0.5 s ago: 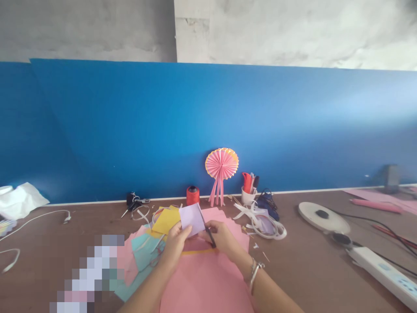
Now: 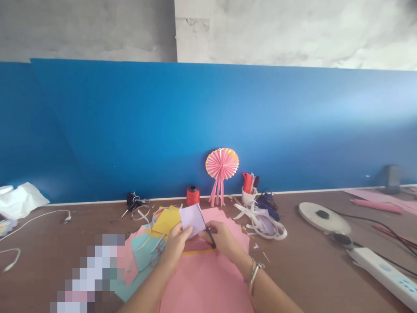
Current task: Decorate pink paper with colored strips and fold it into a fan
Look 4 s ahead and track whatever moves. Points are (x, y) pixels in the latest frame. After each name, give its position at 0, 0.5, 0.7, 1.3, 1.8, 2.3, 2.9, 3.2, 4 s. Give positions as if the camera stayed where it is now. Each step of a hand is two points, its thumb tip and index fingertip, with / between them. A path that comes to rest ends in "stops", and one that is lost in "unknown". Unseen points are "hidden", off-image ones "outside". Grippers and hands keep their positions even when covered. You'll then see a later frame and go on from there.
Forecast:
black-handled scissors: (208, 230) (213, 226) (228, 222) (230, 224) stops
lavender paper square: (192, 219) (179, 214) (176, 223) stops
pink sheet with colored stripes: (205, 283) (205, 283) (205, 283) (205, 285) (199, 288) (196, 290) stops
thin lavender paper strip: hidden hidden (198, 225) (198, 225) (191, 232) (180, 240) (175, 251) (177, 251) (180, 254)
left hand: (195, 226)/(196, 221) (179, 220)/(179, 215) (169, 223)/(168, 213) (212, 281)/(213, 285) outside/(225, 284) (168, 232)/(171, 234) (174, 249)/(168, 257) (172, 255)/(170, 258) (170, 256)/(171, 259)
right hand: (200, 234)/(202, 235) (206, 229)/(212, 227) (228, 226)/(230, 222) (233, 225)/(231, 224) unknown

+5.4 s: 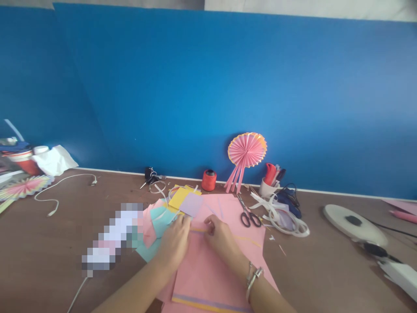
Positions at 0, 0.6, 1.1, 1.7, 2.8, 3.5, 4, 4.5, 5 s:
thin lavender paper strip: (211, 210) (211, 210) (211, 210) (216, 208) (216, 235) stops
left hand: (182, 232)/(191, 229) (194, 249)/(198, 245) (197, 250)/(204, 237) (198, 252)/(211, 237) (201, 248)/(211, 246) stops
right hand: (213, 237)/(206, 227) (216, 236)/(206, 225) (223, 235)/(214, 225) (225, 213)/(221, 216) (230, 234)/(222, 227) stops

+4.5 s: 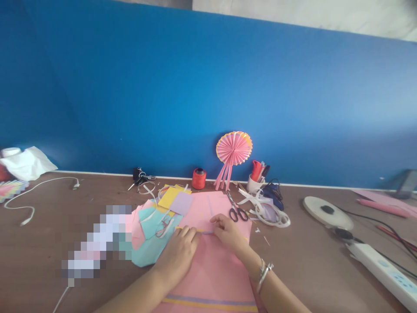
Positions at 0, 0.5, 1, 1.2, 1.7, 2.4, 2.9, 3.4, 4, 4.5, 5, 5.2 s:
pink sheet with colored stripes: (208, 263) (208, 263) (208, 263) (208, 263) (208, 263) (208, 263) (208, 263) (201, 264) (199, 263) stops
thin lavender paper strip: (210, 205) (210, 205) (210, 205) (210, 205) (210, 205) (210, 205) (210, 205) (210, 205) (210, 204) (211, 201) (212, 200) (223, 216)
left hand: (191, 245)/(200, 242) (192, 245)/(200, 241) (192, 247)/(207, 234) (191, 248)/(205, 235) (190, 247)/(204, 236) (190, 247)/(204, 236) (190, 247)/(205, 234) (186, 240)/(195, 236) (207, 264)/(214, 250) (206, 264)/(212, 252) (205, 264)/(212, 253) (203, 261)/(212, 254)
right hand: (218, 231)/(211, 224) (218, 232)/(211, 224) (221, 233)/(213, 225) (226, 234)/(218, 225) (229, 235)/(221, 227) (230, 235)/(224, 226) (219, 230)/(228, 210) (222, 211)/(219, 214) (213, 204)/(214, 199) (212, 202)/(212, 200) (212, 197)/(212, 200) (223, 209)/(219, 211)

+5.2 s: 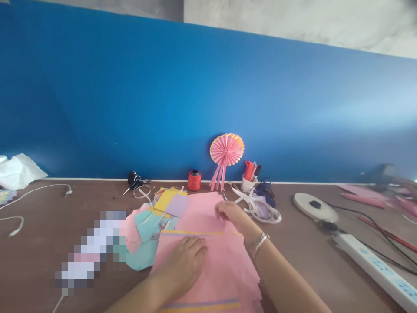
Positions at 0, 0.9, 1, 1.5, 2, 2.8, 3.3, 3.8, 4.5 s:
thin lavender paper strip: (218, 216) (219, 227) (219, 227) (214, 233) stops
left hand: (200, 261)/(208, 253) (207, 248)/(208, 254) (207, 247)/(208, 254) (206, 249)/(210, 251) (205, 247)/(210, 248) (203, 236)/(207, 241) (205, 245)/(208, 252) (205, 245)/(208, 252) (206, 247)/(211, 246)
right hand: (218, 209)/(214, 212) (225, 223)/(219, 221) (225, 224)/(220, 222) (222, 234)/(216, 225) (220, 234)/(215, 228) (218, 233)/(217, 238) (221, 235)/(221, 241) stops

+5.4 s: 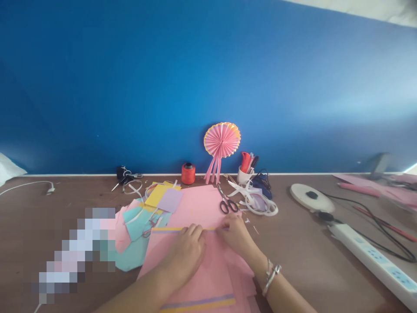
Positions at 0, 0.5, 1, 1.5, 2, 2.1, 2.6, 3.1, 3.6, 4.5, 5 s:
black-handled scissors: (226, 202) (226, 202) (226, 202) (226, 202) (226, 202) (226, 202) (226, 202) (226, 202) (227, 201) (232, 209) (218, 215)
pink sheet with colored stripes: (188, 261) (188, 261) (186, 257) (185, 254) (185, 254) (185, 254) (185, 252) (185, 251) (184, 250) (181, 246) (186, 252)
thin lavender paper strip: (210, 230) (210, 230) (209, 225) (208, 223) (208, 223) (208, 223) (205, 220) stops
left hand: (202, 243)/(204, 243) (201, 243)/(205, 239) (198, 233)/(201, 216) (194, 225)/(197, 228) (195, 226)/(198, 230) (195, 226)/(197, 231) (191, 224)/(195, 229) (190, 222)/(194, 224) (190, 220)/(192, 223) (189, 212)/(194, 207) (191, 207)/(191, 214)
right hand: (223, 229)/(224, 235) (223, 229)/(225, 235) (222, 221)/(222, 225) (222, 222)/(217, 224) (223, 223)/(219, 228) (223, 224)/(219, 229) (224, 213)/(224, 222) (223, 216)/(217, 217) (227, 207)/(230, 210) (236, 214)/(234, 210) (219, 221)/(213, 208)

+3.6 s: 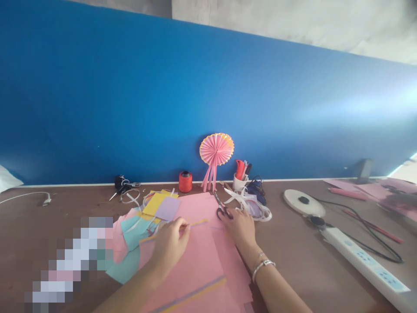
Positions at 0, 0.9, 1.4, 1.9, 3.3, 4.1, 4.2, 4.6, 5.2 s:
black-handled scissors: (222, 208) (227, 216) (214, 221) (205, 232) (202, 228) (202, 228) (202, 228) (202, 228) (222, 215)
lavender paper square: (167, 209) (167, 209) (167, 209) (167, 209) (167, 209) (167, 209) (167, 209) (167, 209) (130, 203)
pink sheet with colored stripes: (181, 258) (178, 254) (183, 260) (185, 265) stops
left hand: (186, 227)/(188, 230) (185, 220)/(190, 214) (188, 215)/(188, 221) (189, 219)/(191, 224) (191, 220)/(194, 226) (191, 221)/(195, 227) (191, 221)/(195, 227) (192, 220)/(195, 226) (155, 211)/(147, 206)
right hand: (223, 213)/(226, 216) (232, 221)/(230, 217) (215, 228)/(209, 215) (208, 242)/(198, 231) (210, 239)/(200, 232) (208, 238)/(200, 232) (209, 238)/(200, 232) (209, 238)/(199, 232) (221, 218)/(225, 213)

